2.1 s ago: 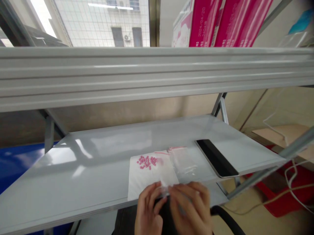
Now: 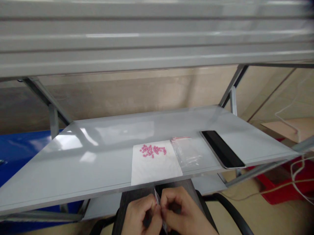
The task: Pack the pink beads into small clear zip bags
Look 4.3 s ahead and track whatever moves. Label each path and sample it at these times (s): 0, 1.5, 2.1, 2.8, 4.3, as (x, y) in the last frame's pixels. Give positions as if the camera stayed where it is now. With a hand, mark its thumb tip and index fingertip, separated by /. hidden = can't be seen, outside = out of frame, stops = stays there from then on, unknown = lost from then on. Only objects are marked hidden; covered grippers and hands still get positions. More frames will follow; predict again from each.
small clear zip bag: (159, 204) (166, 200) (163, 200) (163, 198) (161, 198)
left hand: (160, 204)/(159, 225) (168, 208)/(165, 184) (167, 208)/(162, 183) (166, 205)/(160, 182) (163, 205)/(160, 183)
right hand: (160, 215)/(166, 218) (172, 193)/(181, 207) (175, 178)/(170, 179) (166, 157)/(165, 158) (167, 168)/(165, 168)

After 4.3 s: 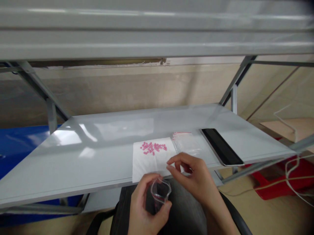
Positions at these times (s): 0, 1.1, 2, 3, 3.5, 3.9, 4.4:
small clear zip bag: (160, 193) (160, 195) (160, 194) (159, 207) (160, 205) (157, 195) (158, 201)
left hand: (162, 200)/(160, 179) (163, 202)/(160, 179) (163, 201)/(160, 179) (171, 215)/(158, 188) (169, 209)/(157, 186) (163, 199)/(156, 180) (165, 205)/(153, 184)
right hand: (167, 165)/(165, 165) (165, 176)/(160, 179) (166, 146)/(165, 148) (164, 146)/(166, 148) (165, 147)/(164, 150) (163, 183)/(161, 186) (167, 145)/(167, 146)

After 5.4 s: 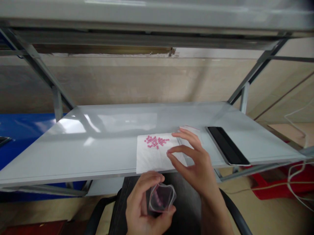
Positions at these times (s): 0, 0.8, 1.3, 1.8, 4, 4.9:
small clear zip bag: (162, 198) (158, 187) (162, 186) (164, 187) (117, 155) (117, 155)
left hand: (173, 202)/(161, 182) (165, 189)/(144, 160) (152, 180)/(153, 183) (158, 186)/(161, 194) (147, 148)/(149, 142) (161, 158)/(158, 148)
right hand: (172, 153)/(170, 155) (168, 180)/(166, 182) (169, 182)/(169, 182) (171, 190)/(163, 178) (234, 164)/(223, 154) (166, 172)/(162, 167)

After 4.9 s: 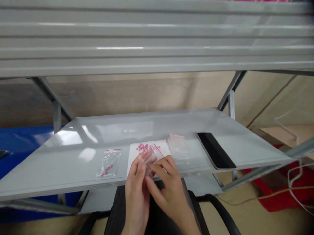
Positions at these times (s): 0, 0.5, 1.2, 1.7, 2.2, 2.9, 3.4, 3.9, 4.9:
small clear zip bag: (151, 159) (143, 176) (142, 179) (145, 195) (144, 192) (143, 192) (147, 187) (151, 183) (137, 213)
left hand: (144, 163)/(145, 154) (132, 169)/(138, 167) (121, 180)/(118, 175) (146, 194)/(145, 215) (142, 199)/(136, 209) (149, 197)/(143, 175) (150, 195)/(144, 169) (146, 202)/(142, 169) (147, 227)/(135, 187)
right hand: (149, 177)/(146, 171) (150, 172)/(153, 180) (149, 180)/(155, 186) (142, 203)/(148, 204) (153, 192)/(158, 199) (151, 181)/(157, 190) (150, 177)/(155, 184) (158, 172)/(165, 185) (158, 169)/(152, 168)

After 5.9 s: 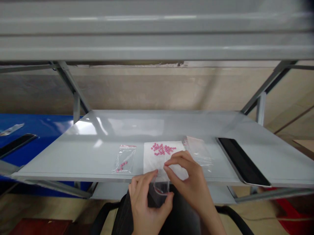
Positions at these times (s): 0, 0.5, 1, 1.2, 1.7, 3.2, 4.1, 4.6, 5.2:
small clear zip bag: (160, 189) (159, 189) (158, 191) (158, 188) (158, 199) (162, 195) (164, 215) (163, 211) (154, 210)
left hand: (165, 187)/(158, 173) (164, 188)/(158, 175) (164, 186)/(158, 173) (162, 186)/(158, 173) (168, 203)/(157, 181) (168, 195)/(163, 178) (178, 225)/(163, 193) (180, 225)/(162, 191) (157, 218)/(155, 183)
right hand: (166, 165)/(163, 167) (166, 152)/(163, 155) (165, 154)/(163, 157) (164, 170)/(161, 171) (171, 153)/(171, 153) (170, 151)/(167, 152) (178, 155)/(174, 154) (169, 154)/(165, 152) (167, 149)/(165, 150)

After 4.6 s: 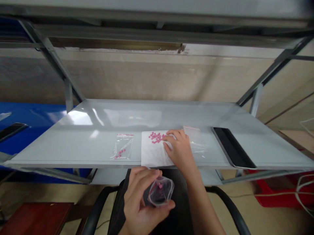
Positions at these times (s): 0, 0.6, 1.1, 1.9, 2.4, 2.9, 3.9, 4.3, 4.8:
small clear zip bag: (160, 191) (153, 190) (156, 186) (159, 189) (163, 179) (167, 184) (166, 180) (163, 177) (152, 185)
left hand: (176, 202)/(160, 174) (156, 197)/(153, 167) (156, 191)/(159, 165) (172, 208)/(162, 171) (167, 186)/(160, 166) (159, 179)/(160, 186) (158, 183)/(162, 186) (151, 179)/(154, 182) (161, 185)/(161, 185)
right hand: (166, 142)/(163, 140) (165, 138)/(162, 139) (164, 158)/(163, 160) (168, 193)/(164, 187) (174, 185)/(172, 189) (176, 188)/(173, 185) (166, 180)/(168, 178) (162, 175)/(169, 171) (160, 178)/(169, 179)

